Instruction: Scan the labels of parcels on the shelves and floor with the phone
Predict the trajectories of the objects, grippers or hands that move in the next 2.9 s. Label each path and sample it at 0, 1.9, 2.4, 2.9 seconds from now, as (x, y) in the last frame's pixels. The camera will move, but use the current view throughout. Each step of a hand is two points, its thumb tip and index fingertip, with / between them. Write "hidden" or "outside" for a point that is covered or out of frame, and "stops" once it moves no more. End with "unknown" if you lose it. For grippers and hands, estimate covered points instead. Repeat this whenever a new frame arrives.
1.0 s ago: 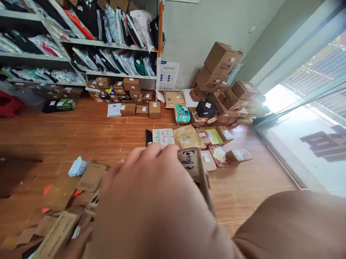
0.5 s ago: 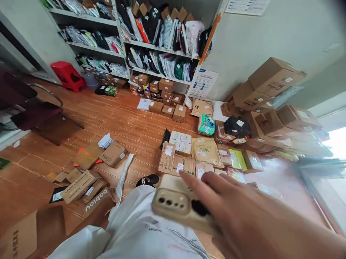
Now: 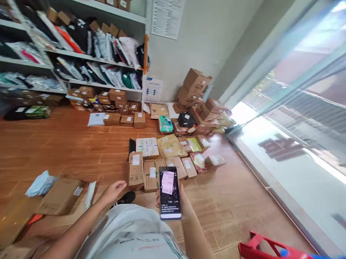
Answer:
smartphone in beige case: (170, 193) hidden hidden (312, 165)
left hand: (135, 179)/(135, 181) (287, 169)/(281, 179) (329, 181)/(322, 190) unknown

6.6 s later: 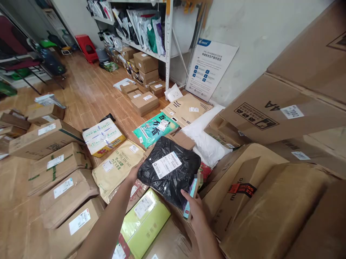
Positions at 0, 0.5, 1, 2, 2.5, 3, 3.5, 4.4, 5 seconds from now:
smartphone in beige case: (190, 198) (189, 197) (188, 202) (187, 219) (179, 219) (181, 214) (182, 212) (188, 212) (191, 214)
left hand: (146, 158)/(149, 161) (154, 163)/(146, 161) stops

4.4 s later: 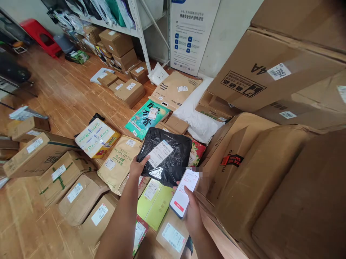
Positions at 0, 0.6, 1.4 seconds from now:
right hand: (185, 185)/(181, 181) (187, 186)/(186, 181) (203, 180)/(179, 176)

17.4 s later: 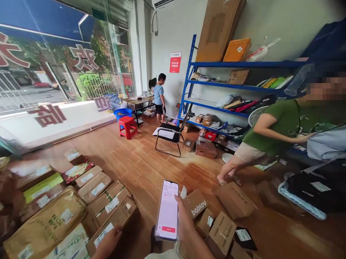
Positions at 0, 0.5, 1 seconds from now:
smartphone in beige case: (168, 209) (160, 148) (144, 121)
right hand: (174, 191)/(169, 194) (163, 142)/(162, 142) (145, 118)/(146, 119)

